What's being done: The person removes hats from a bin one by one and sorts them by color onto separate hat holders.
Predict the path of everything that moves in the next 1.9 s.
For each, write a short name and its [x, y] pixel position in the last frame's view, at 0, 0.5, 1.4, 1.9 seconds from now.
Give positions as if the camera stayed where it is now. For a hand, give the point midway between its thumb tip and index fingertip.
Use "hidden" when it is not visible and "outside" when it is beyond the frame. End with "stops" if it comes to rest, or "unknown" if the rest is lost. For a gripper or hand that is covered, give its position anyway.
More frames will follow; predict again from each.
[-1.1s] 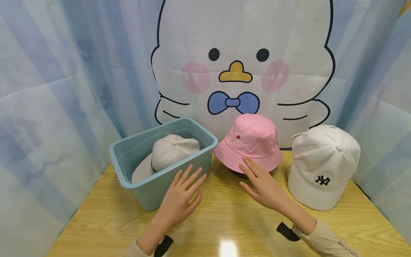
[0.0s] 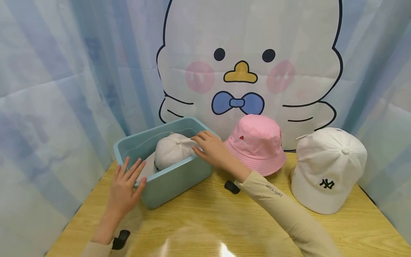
white Colorado baseball cap: [173, 151] [172, 150] [173, 144] [193, 118]
left hand: [148, 169] [158, 153] stops
right hand: [193, 143] [181, 141] [183, 128] [201, 89]

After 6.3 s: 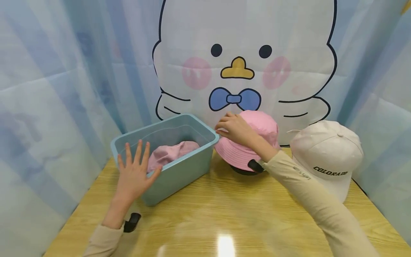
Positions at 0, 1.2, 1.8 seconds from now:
plain light pink bucket hat: [171, 154] [168, 155] [175, 137]
right hand: [218, 132] [177, 145] [183, 109]

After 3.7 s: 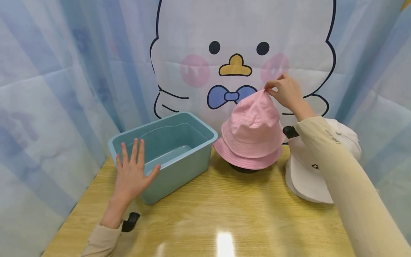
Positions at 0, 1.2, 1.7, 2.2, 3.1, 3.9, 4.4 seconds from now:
right hand: [267, 92] [286, 137] [282, 144] [280, 139] [269, 145] [284, 127] [273, 115]

